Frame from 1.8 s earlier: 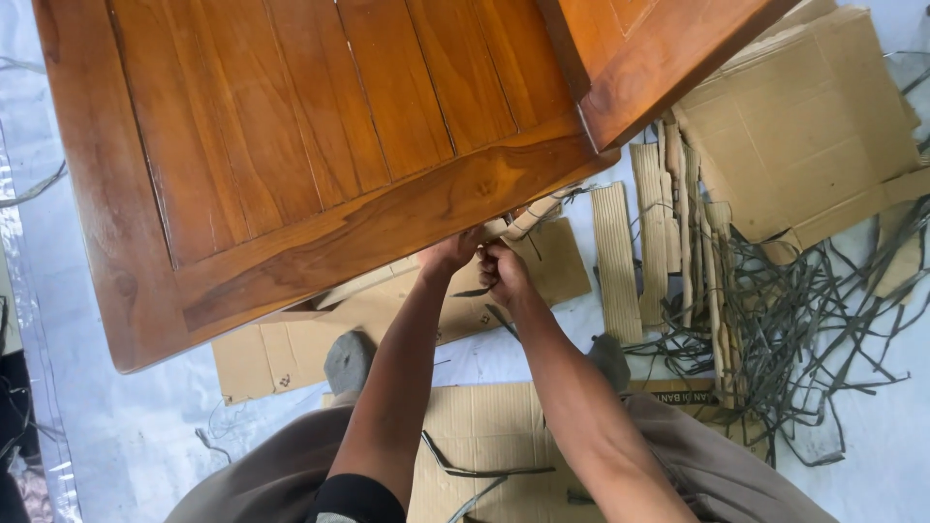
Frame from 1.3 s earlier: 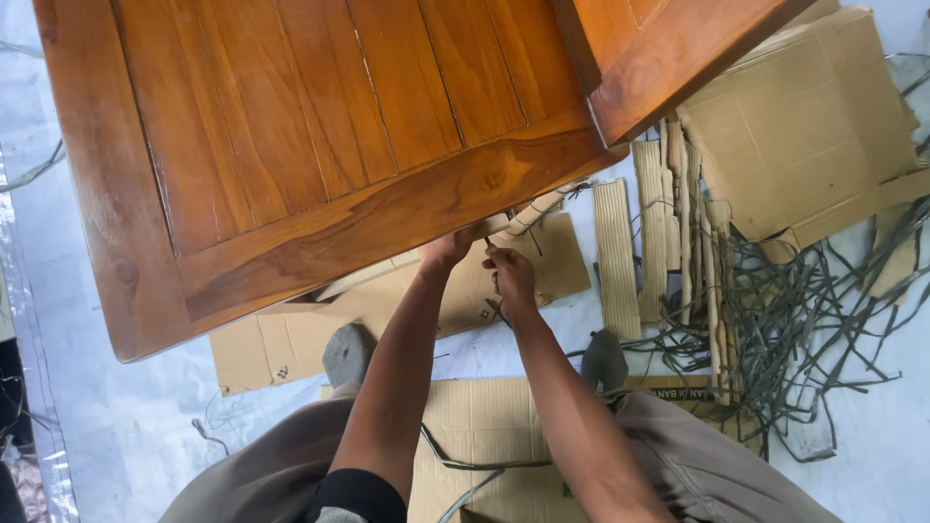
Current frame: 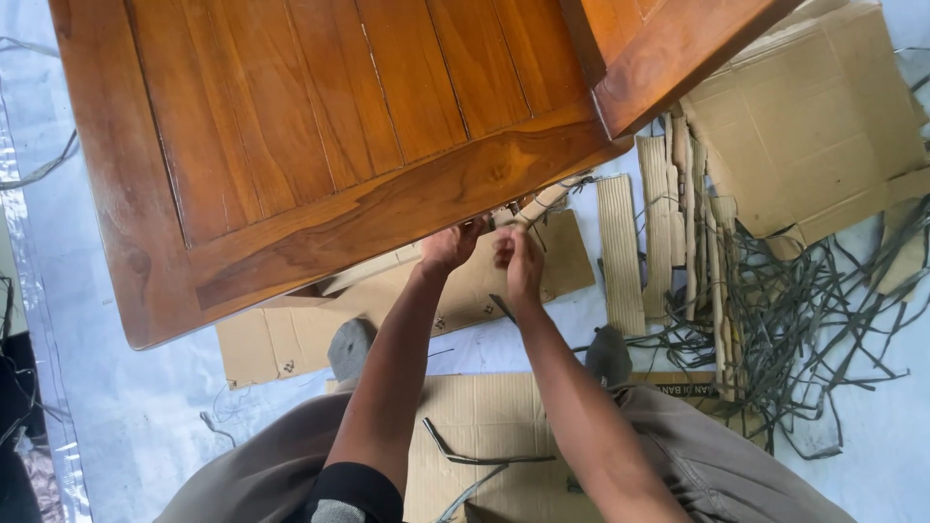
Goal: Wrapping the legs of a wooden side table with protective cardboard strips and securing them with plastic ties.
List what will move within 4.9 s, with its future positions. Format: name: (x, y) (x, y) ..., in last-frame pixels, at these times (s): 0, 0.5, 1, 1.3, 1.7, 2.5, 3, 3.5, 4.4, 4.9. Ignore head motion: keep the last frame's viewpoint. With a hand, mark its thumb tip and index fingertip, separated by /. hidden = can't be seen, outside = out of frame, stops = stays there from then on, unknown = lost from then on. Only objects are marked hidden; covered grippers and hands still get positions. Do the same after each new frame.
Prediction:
left hand: (485, 224)/(473, 224) (488, 227)/(481, 231) (478, 216)/(472, 218) (487, 222)/(479, 220) (489, 229)/(490, 229) (487, 242)/(490, 236) (490, 242)/(490, 234) (492, 236)/(495, 227) (462, 223)/(463, 218) (459, 221)/(460, 220)
right hand: (519, 224)/(499, 230) (488, 239)/(500, 219) (490, 253)/(492, 257) (491, 250)/(489, 248) (502, 252)/(491, 243) (497, 240)/(493, 237) (493, 239)/(496, 239) (499, 241)/(495, 242) (498, 246)/(498, 248) (494, 247)/(494, 251)

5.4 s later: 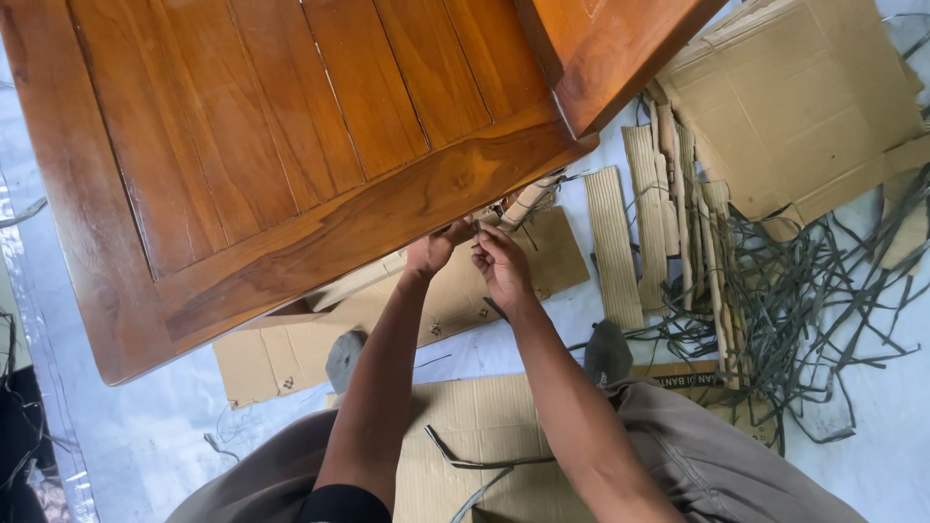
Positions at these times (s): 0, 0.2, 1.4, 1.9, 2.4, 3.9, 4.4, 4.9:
left hand: (473, 227)/(469, 226) (480, 227)/(471, 220) (476, 235)/(474, 228) (476, 232)/(468, 229) (482, 235)/(476, 237) (483, 242)/(470, 227) (478, 229)/(466, 210) (529, 292)/(521, 258)
right hand: (483, 235)/(482, 227) (472, 239)/(474, 227) (476, 236)/(478, 227) (475, 242)/(476, 236) (478, 237)/(482, 233) (480, 275)/(481, 278) (492, 286)/(491, 289) (542, 304)/(542, 300)

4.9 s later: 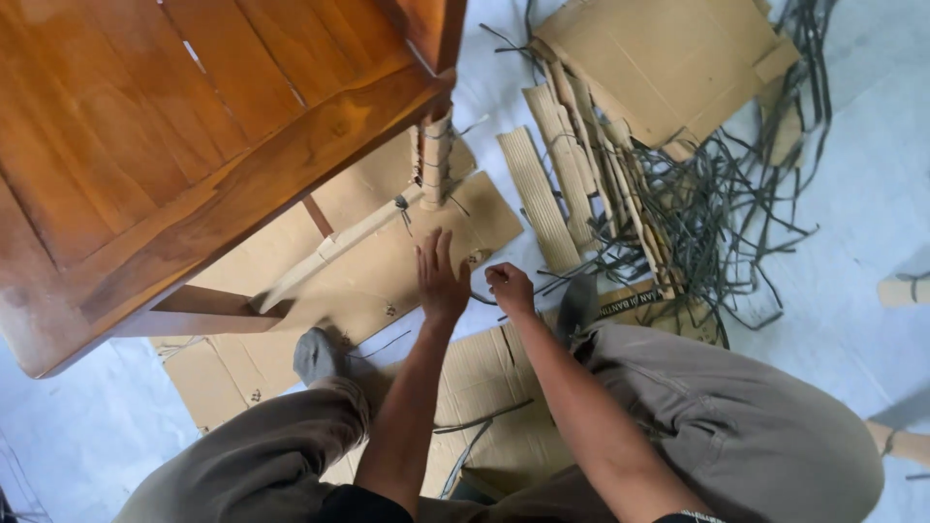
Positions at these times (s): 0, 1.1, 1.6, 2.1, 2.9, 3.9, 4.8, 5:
dark plastic tie: hidden (615, 255) (610, 260) (486, 274) (468, 292) (451, 274) (408, 283) (382, 268)
left hand: (465, 263)/(448, 232) (505, 330)/(503, 312) (503, 332)/(498, 316) (493, 291)/(483, 279) (457, 289)/(457, 296) (441, 261)/(443, 263) (357, 245)/(345, 231) (359, 242)/(350, 229)
right hand: (487, 275)/(487, 272) (599, 270)/(602, 264) (594, 275)/(602, 266) (486, 275)/(484, 260) (475, 293)/(476, 288) (455, 274)/(456, 272) (385, 251)/(386, 253) (372, 238)/(371, 236)

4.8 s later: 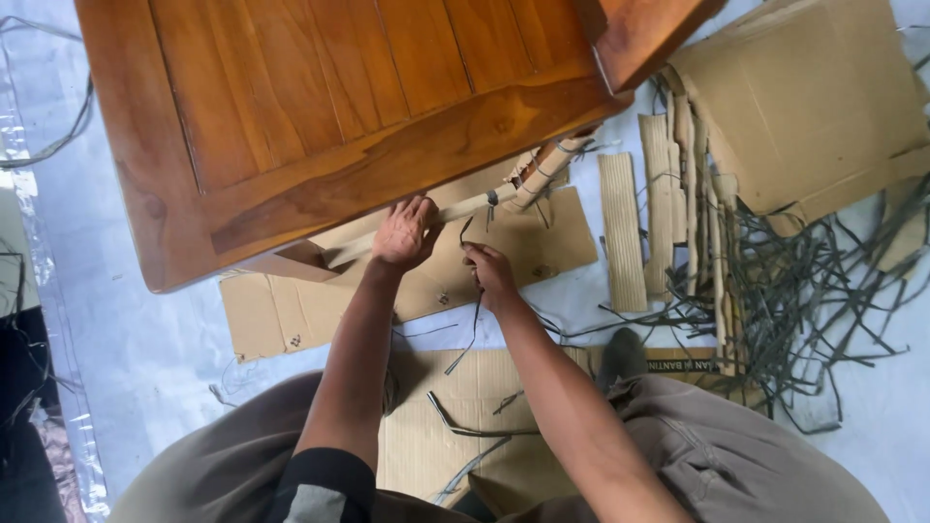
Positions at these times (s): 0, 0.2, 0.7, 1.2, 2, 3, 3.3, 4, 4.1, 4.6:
dark plastic tie: (477, 283) (456, 262) (453, 275) (462, 277) (449, 217) (442, 219) (437, 218) (449, 221) stops
left hand: (437, 232)/(430, 216) (443, 231)/(437, 216) (442, 210)/(432, 219) (446, 210)/(426, 220) (444, 214)/(434, 225) (438, 214)/(432, 210) (428, 212)/(434, 205) (444, 216)/(435, 223) (441, 212)/(438, 216) (449, 211)/(437, 226)
right hand: (465, 247)/(464, 248) (455, 230)/(453, 228) (451, 231)/(453, 226) (449, 231)/(446, 229) (449, 204)/(449, 210) (513, 219)/(503, 203) (491, 238)/(485, 238) (451, 235)/(453, 230) (450, 234)/(453, 238) (460, 241)/(454, 241)

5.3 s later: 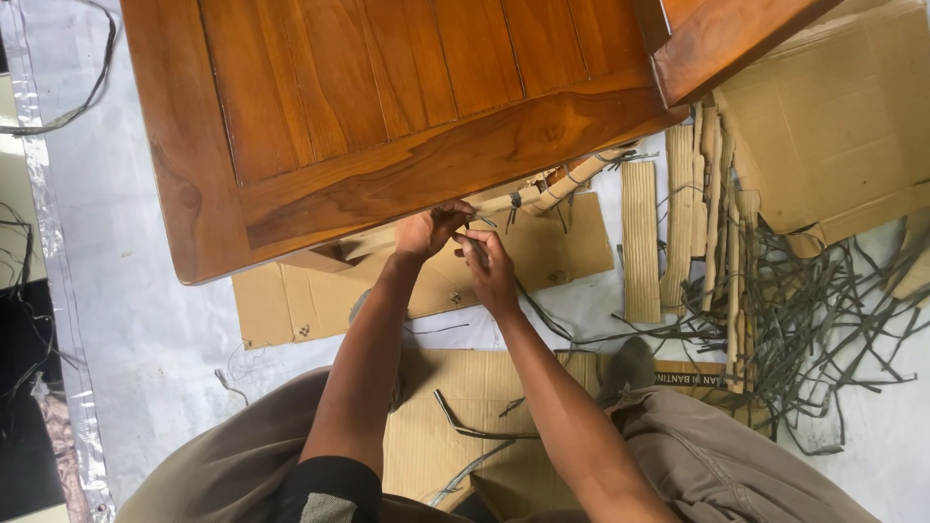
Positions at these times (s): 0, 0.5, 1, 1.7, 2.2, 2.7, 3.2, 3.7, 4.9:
left hand: (468, 220)/(471, 217) (465, 222)/(465, 217) (469, 220)/(465, 222) (469, 219)/(464, 221) (469, 214)/(463, 215) (439, 210)/(450, 198) (439, 211)/(450, 193) (448, 210)/(446, 199) (473, 220)/(471, 217)
right hand: (468, 244)/(465, 234) (469, 230)/(461, 220) (473, 220)/(483, 219) (474, 223)/(468, 225) (479, 219)/(475, 220) (479, 229)/(479, 227) (479, 233)/(478, 233) (478, 229)/(475, 228) (472, 219)/(477, 219)

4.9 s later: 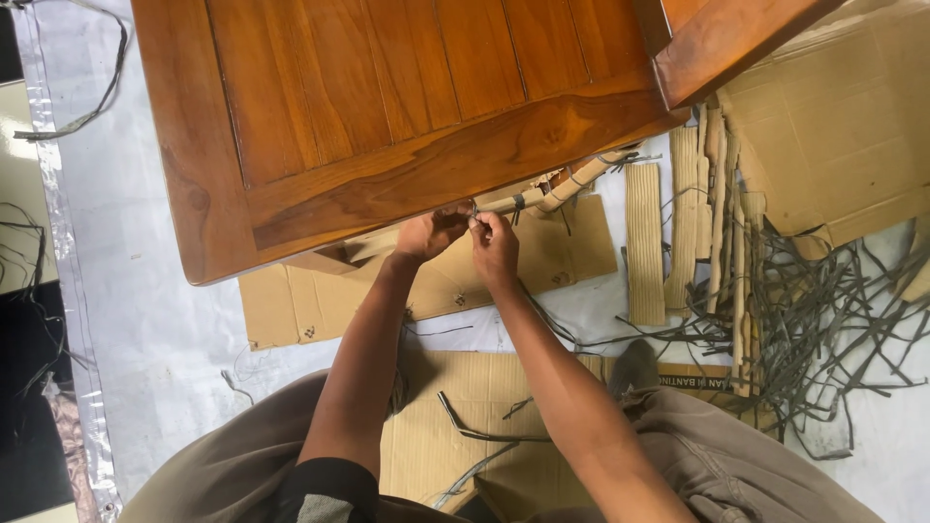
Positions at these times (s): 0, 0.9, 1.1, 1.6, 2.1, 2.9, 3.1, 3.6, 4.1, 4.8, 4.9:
dark plastic tie: (554, 324) (554, 324) (554, 324) (554, 324) (554, 324) (554, 324) (554, 324) (554, 324) (541, 300) (559, 337) (561, 347)
left hand: (473, 223)/(471, 219) (472, 220)/(468, 215) (471, 222)/(470, 215) (471, 216)/(466, 217) (472, 222)/(470, 218) (468, 214)/(464, 214) (467, 213)/(463, 214) (475, 223)/(467, 207) (481, 222)/(459, 186) (523, 321)/(523, 311) (527, 320)/(524, 310)
right hand: (472, 221)/(477, 221) (479, 222)/(476, 218) (476, 224)/(472, 217) (470, 229)/(469, 222) (472, 224)/(471, 219) (469, 243)/(472, 242) (467, 246)/(470, 247) (493, 271)/(494, 274) (533, 303)/(535, 298) (552, 322)/(554, 321) (547, 319)/(548, 319)

